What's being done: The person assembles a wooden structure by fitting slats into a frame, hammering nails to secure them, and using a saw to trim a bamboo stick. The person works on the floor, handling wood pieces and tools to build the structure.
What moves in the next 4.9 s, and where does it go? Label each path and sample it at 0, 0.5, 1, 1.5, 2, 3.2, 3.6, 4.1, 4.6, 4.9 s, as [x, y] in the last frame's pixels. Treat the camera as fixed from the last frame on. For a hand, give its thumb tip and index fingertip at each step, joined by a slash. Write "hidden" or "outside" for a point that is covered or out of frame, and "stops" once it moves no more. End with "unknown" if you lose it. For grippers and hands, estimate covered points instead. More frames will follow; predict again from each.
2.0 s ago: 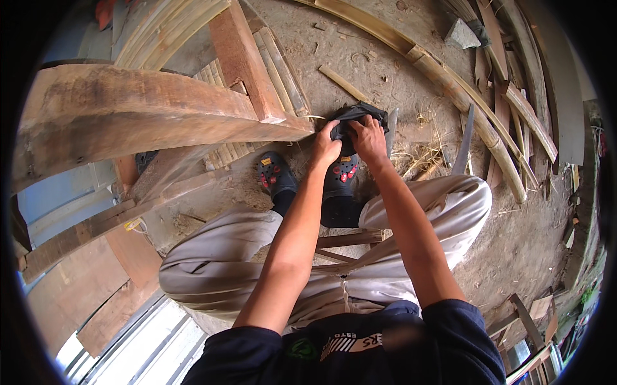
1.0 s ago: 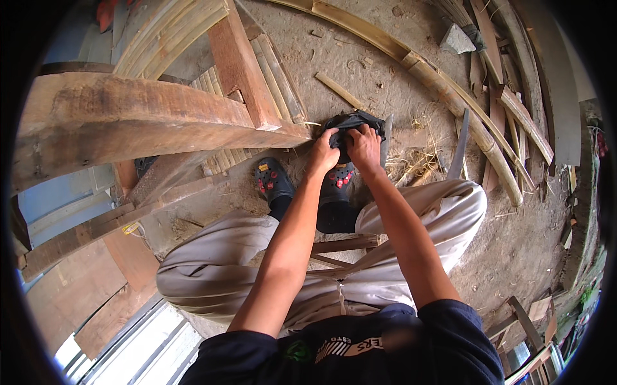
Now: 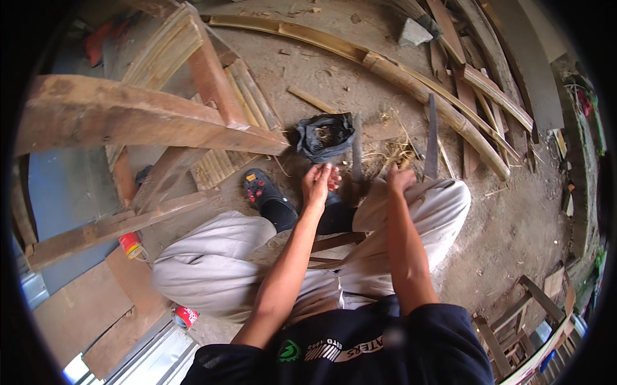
black plastic bag: [325, 137] [325, 137] [325, 137] [327, 135] [335, 93] [322, 93] stops
claw hammer with wooden handle: [404, 165] [402, 160] [377, 132] [352, 110] [386, 80] [322, 170] [336, 164] [341, 150] [339, 148] [306, 115]
left hand: [329, 164]/[331, 166] [308, 183]/[310, 181] [318, 143]/[316, 141] [313, 140]/[312, 141] [316, 99]/[314, 101] [154, 143]/[156, 134] [186, 57]/[186, 54] [203, 43]/[202, 41] [180, 39]/[186, 40] [192, 41]/[193, 40]
right hand: [389, 163]/[402, 166] [395, 159]/[396, 166] [358, 130]/[366, 138] [347, 124]/[354, 124] [366, 85]/[373, 87] [320, 169]/[325, 179] [332, 168]/[337, 178] [338, 154]/[342, 164] [341, 142]/[337, 146] [312, 113]/[312, 125]

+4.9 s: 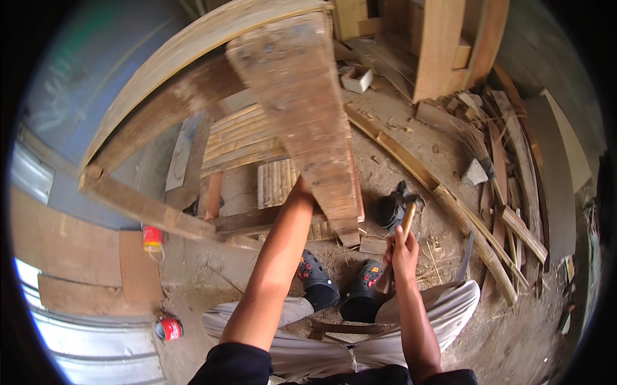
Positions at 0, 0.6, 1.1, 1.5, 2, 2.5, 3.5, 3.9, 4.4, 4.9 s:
claw hammer with wooden handle: [405, 229] [366, 133] [369, 127] [369, 129] hidden hidden [401, 279] [392, 260] [398, 229] [370, 133]
right hand: [400, 226]/[394, 234] [347, 137]/[361, 142] [346, 136]/[361, 139] [347, 136]/[358, 140] [357, 131]/[361, 135] [370, 127]/[366, 127] [394, 277]/[391, 284] [388, 260]/[383, 267] [394, 241]/[393, 239] [378, 157]/[382, 156]

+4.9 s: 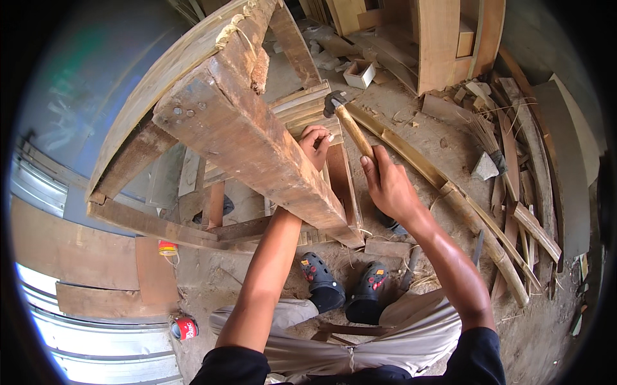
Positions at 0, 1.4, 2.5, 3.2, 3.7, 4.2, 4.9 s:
claw hammer with wooden handle: [359, 138] [350, 142] [346, 139] [348, 125] [347, 139] [376, 158] [362, 127]
left hand: [332, 137]/[329, 134] [331, 137]/[328, 134] [314, 127]/[306, 112] [318, 124]/[308, 112] [301, 125]/[300, 110] [307, 147]/[302, 130] [309, 150]/[306, 133]
right hand: [368, 163]/[374, 160] [361, 161]/[371, 159] [364, 163]/[368, 152] [365, 158]/[371, 143] [368, 167]/[373, 151] [374, 173]/[379, 159] [381, 177]/[379, 165]

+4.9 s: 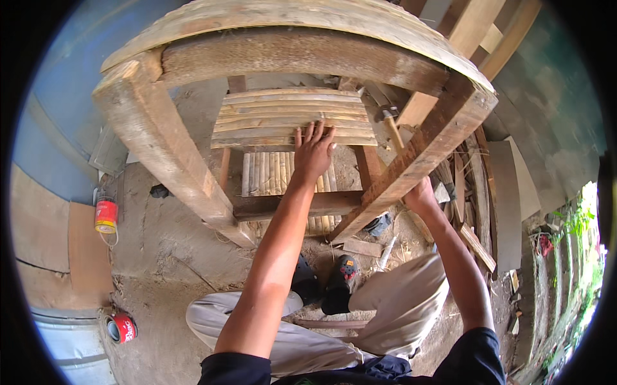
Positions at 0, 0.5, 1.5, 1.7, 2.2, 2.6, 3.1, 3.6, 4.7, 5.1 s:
claw hammer with wooden handle: [396, 139] [383, 137] [396, 143] [401, 135] [395, 149] [392, 148] [395, 143] [386, 132] [378, 129] [381, 129]
left hand: [333, 143]/[334, 127] [331, 143]/[331, 126] [325, 147]/[321, 129] [326, 142]/[324, 127] [334, 147]/[324, 135] [415, 146]/[432, 128] [413, 160]/[416, 136] [337, 150]/[344, 138] [337, 159]/[342, 142] [335, 152]/[350, 139]
right hand: [403, 180]/[400, 170] [394, 181]/[391, 172] [405, 168]/[402, 172] [409, 160]/[406, 163] [406, 170]/[402, 169] [399, 170]/[395, 174] [405, 166]/[400, 163] [379, 151]/[383, 148] [364, 144]/[367, 144] [371, 141]/[374, 145]

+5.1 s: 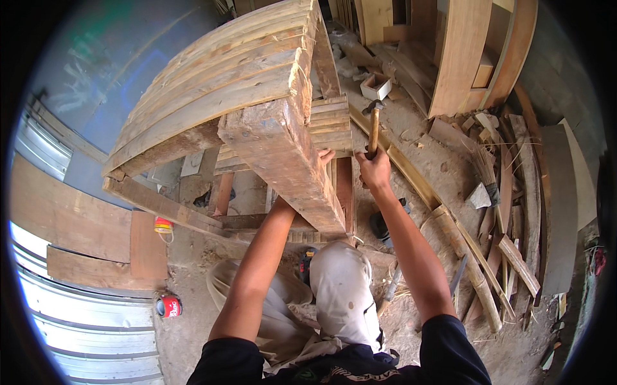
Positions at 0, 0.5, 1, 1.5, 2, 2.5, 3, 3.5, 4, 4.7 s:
claw hammer with wooden handle: [373, 134] [358, 154] [361, 161] [379, 159] [372, 162] [365, 157] [376, 154] [368, 153] [369, 156] [411, 232]
left hand: [318, 167]/[330, 152] [322, 167]/[328, 151] [323, 169]/[331, 154] [269, 193]/[252, 176] [330, 189]/[324, 172] [331, 191]/[327, 175] [333, 191]/[332, 178] [333, 192]/[336, 181] [334, 190]/[339, 178] [321, 238]/[296, 207]
right hand: [359, 150]/[368, 152] [371, 177]/[379, 176] [378, 176]/[385, 175] [373, 185]/[379, 182] [368, 188]/[374, 183] [366, 183]/[374, 182] [374, 186]/[379, 189] [371, 185]/[379, 191] [374, 182]/[381, 186] [404, 247]/[402, 258]

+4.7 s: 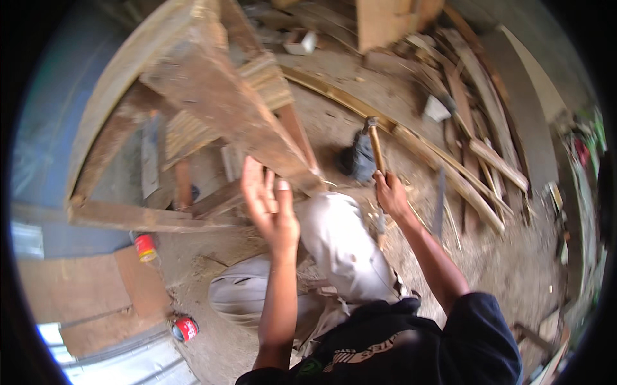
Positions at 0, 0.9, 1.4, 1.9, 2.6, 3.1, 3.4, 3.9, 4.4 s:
black plastic bag: [359, 157] [359, 157] [363, 151] [370, 154] [369, 157] [371, 159] [372, 160] [372, 158] [364, 160]
claw hammer with wooden handle: [377, 153] [392, 254] stops
left hand: [284, 184]/[248, 163] [332, 242]/[331, 234] [287, 243]/[283, 238] [283, 243]/[278, 239] [336, 232]/[337, 227] [333, 235]/[333, 232] [334, 239]/[333, 236] [333, 241]/[333, 236] [340, 235]/[340, 230]
right hand: [377, 174]/[379, 186] [376, 230]/[380, 223] [358, 160]/[356, 156] [373, 163]/[373, 160] [372, 166]/[370, 160] [374, 161]/[375, 158] [376, 160]/[376, 157] [375, 165]/[374, 160] [369, 169]/[366, 165]

